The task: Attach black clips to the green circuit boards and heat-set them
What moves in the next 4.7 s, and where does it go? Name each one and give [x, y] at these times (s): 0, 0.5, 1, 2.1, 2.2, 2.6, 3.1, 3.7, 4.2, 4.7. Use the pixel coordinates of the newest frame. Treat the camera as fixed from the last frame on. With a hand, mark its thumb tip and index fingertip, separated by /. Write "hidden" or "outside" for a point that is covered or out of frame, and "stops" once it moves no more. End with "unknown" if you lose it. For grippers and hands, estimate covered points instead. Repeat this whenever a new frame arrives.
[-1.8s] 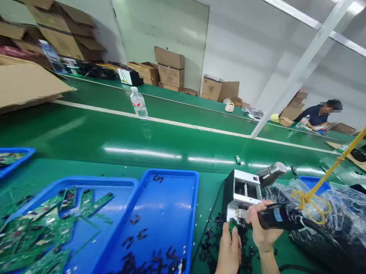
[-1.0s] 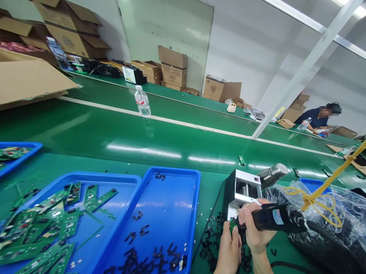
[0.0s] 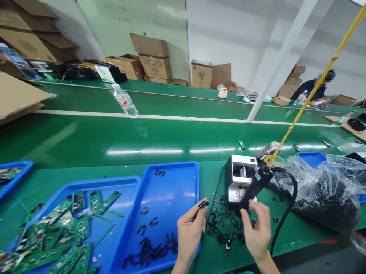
black electric screwdriver: [257, 185] [257, 185] [257, 185] [257, 185] [257, 185] [257, 185] [257, 185] [267, 194] [271, 189] [273, 191]
green circuit board: [200, 207] [207, 205] [213, 203] [213, 211] [214, 210] [215, 211] [227, 245] [232, 216] [236, 207] [236, 206]
small black clip: hidden hidden [222, 215] [216, 203] [216, 202] [216, 203] hidden hidden hidden hidden
right hand: [240, 209]/[242, 202] [213, 222]/[213, 222] [222, 216]/[217, 217] [219, 197]/[217, 199] [219, 197]/[217, 200] [217, 201]/[215, 200] [230, 227]/[229, 229] [248, 198]/[253, 183] [245, 186]/[252, 184] [248, 186]/[257, 181]

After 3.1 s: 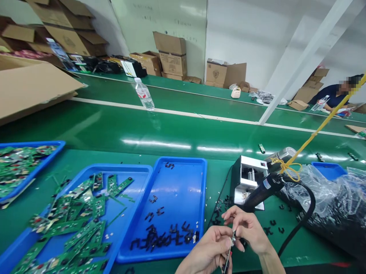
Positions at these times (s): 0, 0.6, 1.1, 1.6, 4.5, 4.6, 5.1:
black electric screwdriver: [263, 191] [278, 203] [283, 198] [286, 200] [304, 212] [303, 212] [284, 202]
green circuit board: [230, 248] [235, 219] [240, 211] stops
left hand: [234, 237]/[238, 241] [241, 212]/[239, 213] [244, 208]/[243, 211] [244, 208]/[243, 213] [244, 208]/[244, 210] stops
right hand: [235, 230]/[233, 232] [256, 203]/[262, 188] [254, 191]/[261, 189] [257, 191]/[267, 187] [263, 197]/[278, 189] [262, 197]/[277, 190] [253, 193]/[262, 190]

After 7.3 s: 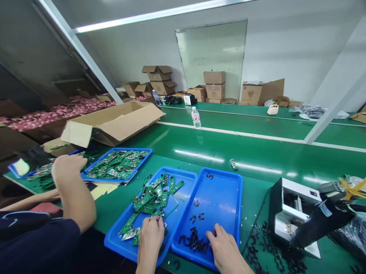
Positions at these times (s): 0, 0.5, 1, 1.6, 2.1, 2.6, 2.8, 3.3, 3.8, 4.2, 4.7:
green circuit board: hidden [182, 209] [226, 219] [238, 225] [244, 244] [235, 226] [235, 229] [235, 233] [234, 240] [257, 251] [272, 267]
small black clip: hidden hidden [238, 223] [258, 220] [253, 225] [248, 232] [245, 233] [245, 235] hidden hidden hidden
left hand: [159, 218]/[162, 218] [182, 206]/[181, 207] [236, 223]/[228, 220] [248, 223]/[248, 232] [241, 227]/[256, 263] [236, 225]/[241, 225] [238, 233]/[242, 231] [239, 238]/[242, 233] [240, 246]/[242, 243] [248, 232]/[255, 244] [270, 256]/outside
right hand: [218, 251]/[207, 238] [211, 254]/[205, 238] [238, 225]/[235, 223] [257, 221]/[251, 213] [254, 223]/[249, 221] [251, 233]/[245, 231] [246, 233]/[241, 233] [246, 234]/[243, 236] [245, 236]/[242, 235] [271, 248]/[271, 253] [283, 260]/[277, 254]

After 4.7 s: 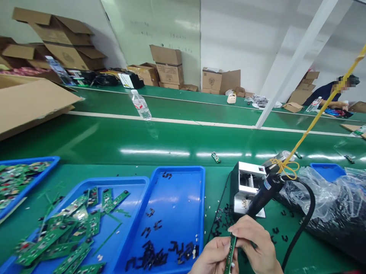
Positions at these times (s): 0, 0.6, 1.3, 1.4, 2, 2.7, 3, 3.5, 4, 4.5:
black electric screwdriver: [264, 195] [267, 191] [286, 208] [285, 212] [292, 210] [279, 203] [293, 206] [284, 209] [280, 207] [269, 201]
green circuit board: [231, 253] [234, 240] [241, 224] [241, 224] [241, 223] [240, 223] [241, 222] [242, 223] stops
left hand: [229, 243]/[234, 261] [234, 228]/[234, 243] [242, 212]/[242, 223] [243, 212]/[243, 224] [242, 212]/[242, 224] [245, 213]/[244, 221] [244, 213]/[244, 222] [245, 213]/[244, 224] stops
right hand: [239, 242]/[234, 240] [259, 206]/[267, 193] [256, 198]/[266, 195] [256, 201]/[267, 196] [261, 199]/[273, 191] [252, 195]/[258, 193] [262, 197]/[272, 191] [259, 199]/[268, 196] [252, 199]/[260, 194] [244, 195]/[251, 195]

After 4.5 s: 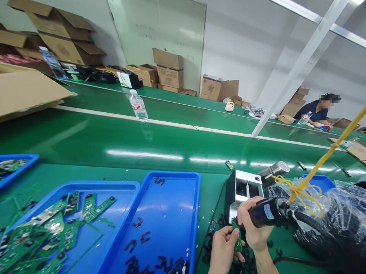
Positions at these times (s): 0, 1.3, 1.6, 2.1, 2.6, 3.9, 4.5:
black electric screwdriver: [267, 212] [265, 206] [265, 206] [265, 206] [265, 206] [265, 206] [274, 223]
green circuit board: [237, 237] [218, 228] [219, 240] [221, 242] [223, 248] outside [230, 252]
small black clip: hidden hidden [238, 240] [229, 240] [229, 237] hidden hidden
left hand: [239, 225]/[241, 235] [223, 236]/[214, 235] [229, 244]/[222, 234] [232, 245]/[225, 240] [234, 253]/[227, 247] outside [240, 242]/[236, 248]
right hand: [242, 205]/[249, 205] [238, 235]/[238, 239] [241, 240]/[236, 238] [232, 240]/[229, 246] [235, 234]/[231, 242] [241, 267]/[234, 269] [257, 223]/[261, 209]

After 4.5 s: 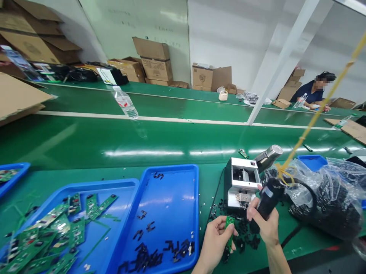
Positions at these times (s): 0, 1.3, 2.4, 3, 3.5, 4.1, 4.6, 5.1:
black electric screwdriver: [267, 202] [281, 202] [272, 193] [286, 207] [267, 199] [276, 196] [260, 188] [256, 190]
green circuit board: [229, 231] [234, 215] [234, 211] [234, 211] [234, 212] [234, 215] [219, 180] [209, 154]
left hand: [238, 221]/[235, 227] [241, 209]/[239, 213] [239, 207]/[238, 213] [239, 208]/[238, 211] [237, 208]/[237, 213] [240, 214]/[235, 218] [213, 148]/[209, 140] [86, 240]/[66, 241]
right hand: [252, 204]/[256, 191] [251, 195]/[262, 184] [247, 189]/[251, 196] [251, 197]/[262, 191] [240, 193]/[247, 189] [248, 192]/[257, 182] [245, 193]/[250, 187] [175, 251]/[166, 243]

